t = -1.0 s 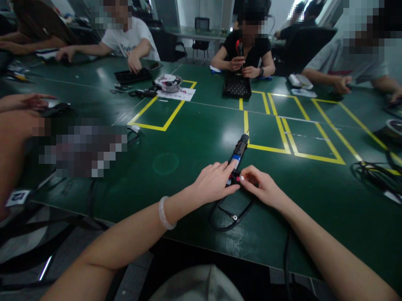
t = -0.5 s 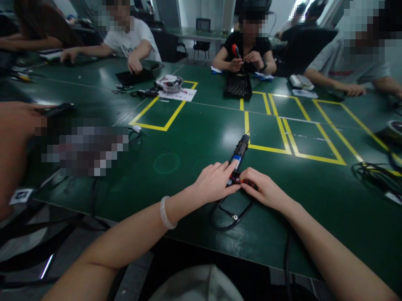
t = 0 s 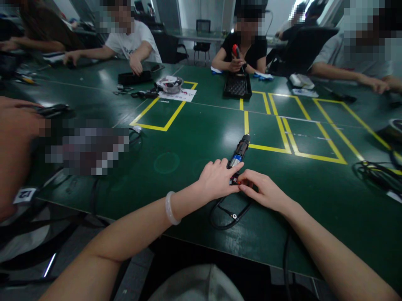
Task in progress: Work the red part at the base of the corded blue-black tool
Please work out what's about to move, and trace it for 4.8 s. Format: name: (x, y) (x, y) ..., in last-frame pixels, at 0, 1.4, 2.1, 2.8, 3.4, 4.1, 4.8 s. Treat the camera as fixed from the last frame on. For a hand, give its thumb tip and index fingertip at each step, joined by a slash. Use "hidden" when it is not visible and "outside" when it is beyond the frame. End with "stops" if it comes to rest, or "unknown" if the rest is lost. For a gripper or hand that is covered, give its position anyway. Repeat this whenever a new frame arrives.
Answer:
corded blue-black electric screwdriver: (237, 159) (167, 115) (169, 118) (217, 146) (238, 157) (232, 157) (232, 157)
left hand: (243, 186)/(241, 163) (173, 127)/(165, 114) (172, 128)/(163, 121) (221, 163)/(216, 145) (241, 188)/(244, 163) (238, 188)/(235, 164) (238, 187)/(236, 164)
right hand: (240, 187)/(240, 187) (246, 176)/(242, 176) (245, 176)/(241, 177) (244, 177)/(238, 172) (241, 183)/(237, 182) (240, 177)/(242, 183) (240, 180)/(236, 180)

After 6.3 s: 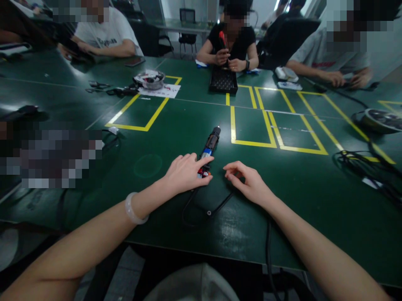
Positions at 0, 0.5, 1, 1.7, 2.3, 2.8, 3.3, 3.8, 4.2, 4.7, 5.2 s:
corded blue-black electric screwdriver: (207, 152) (157, 127) (135, 115) (141, 122) (204, 146) (213, 149) stops
left hand: (210, 176)/(211, 157) (165, 141)/(161, 129) (142, 128)/(137, 118) (151, 134)/(144, 124) (211, 167)/(209, 150) (219, 176)/(220, 151) (212, 160)/(219, 151) stops
right hand: (230, 176)/(224, 172) (231, 174)/(225, 171) (229, 175)/(224, 173) (228, 176)/(223, 174) (226, 175)/(218, 170) (223, 175)/(215, 173) (219, 168)/(217, 168) (219, 162)/(218, 165) (219, 164)/(216, 163) (219, 165)/(216, 164) (218, 171)/(217, 166)

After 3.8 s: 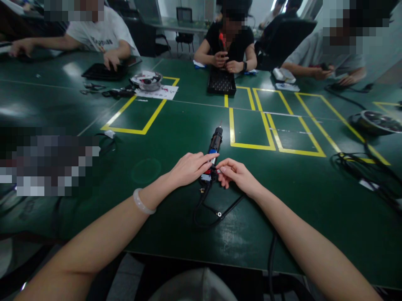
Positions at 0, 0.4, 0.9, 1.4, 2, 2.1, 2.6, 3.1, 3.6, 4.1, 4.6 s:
corded blue-black electric screwdriver: (213, 152) (213, 152) (213, 152) (213, 152) (213, 152) (212, 152) (213, 153) (212, 152) (200, 144) (149, 122) (137, 118)
left hand: (211, 163)/(217, 154) (212, 163)/(217, 154) (211, 163)/(217, 154) (211, 163)/(217, 154) (211, 163)/(217, 154) (211, 163)/(217, 154) (214, 167)/(218, 156) (220, 177)/(218, 155) (202, 165)/(203, 147) (156, 135)/(150, 123) (149, 133)/(138, 121)
right hand: (219, 167)/(217, 169) (219, 169)/(216, 168) (219, 170)/(216, 168) (218, 176)/(217, 171) (219, 179)/(218, 175) (219, 179)/(219, 175) (219, 178)/(218, 175) (223, 181)/(214, 166) (225, 176)/(215, 163) (225, 173)/(217, 168) (224, 173)/(217, 170)

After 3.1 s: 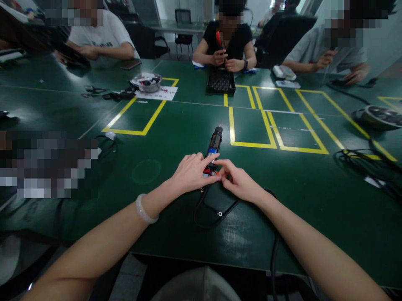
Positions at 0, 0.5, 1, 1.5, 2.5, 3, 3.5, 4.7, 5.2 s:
corded blue-black electric screwdriver: (212, 151) (200, 144) (148, 123) (137, 120) (191, 143) (214, 154) stops
left hand: (220, 176)/(218, 154) (202, 165)/(203, 146) (156, 136)/(150, 124) (149, 134)/(138, 122) (199, 161)/(195, 145) (222, 180)/(220, 157) (214, 177)/(218, 157) (212, 167)/(217, 156) (211, 167)/(217, 156)
right hand: (224, 181)/(214, 165) (226, 175)/(215, 162) (225, 172)/(218, 168) (224, 172)/(217, 170) (222, 174)/(215, 168) (218, 179)/(216, 173) (219, 181)/(216, 176) (219, 179)/(219, 176) (218, 180)/(220, 175)

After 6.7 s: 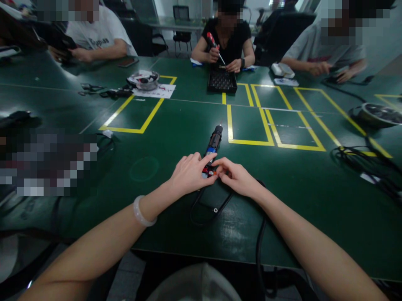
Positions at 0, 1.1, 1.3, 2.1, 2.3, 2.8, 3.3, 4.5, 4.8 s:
corded blue-black electric screwdriver: (212, 150) (130, 115) (129, 114) (165, 129) (190, 140) (215, 152) stops
left hand: (215, 175)/(214, 154) (140, 128)/(131, 116) (141, 128)/(130, 116) (175, 144)/(166, 132) (197, 160)/(191, 143) (215, 174)/(215, 155) (214, 180)/(217, 160) stops
right hand: (223, 176)/(213, 168) (227, 165)/(221, 157) (225, 165)/(220, 158) (222, 168)/(215, 161) (218, 172)/(212, 165) (216, 175)/(212, 169) (219, 165)/(221, 169) (223, 177)/(221, 175) (224, 180)/(224, 175)

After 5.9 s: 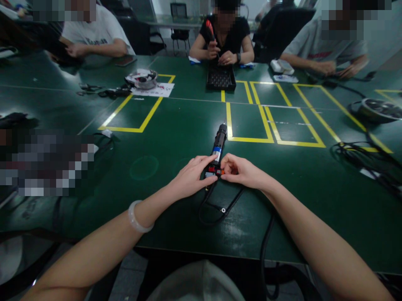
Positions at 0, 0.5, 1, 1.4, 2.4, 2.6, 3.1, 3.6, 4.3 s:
corded blue-black electric screwdriver: (217, 150) (219, 151) (217, 149) (217, 149) (143, 120) (131, 116) (131, 118) (170, 131) (213, 145)
right hand: (222, 177)/(224, 171) (225, 178)/(228, 172) (225, 177)/(222, 173) (224, 173)/(222, 173) (227, 162)/(222, 158) (226, 163)/(222, 159) (225, 164)/(220, 161) (225, 164)/(220, 159) (220, 168)/(217, 163)

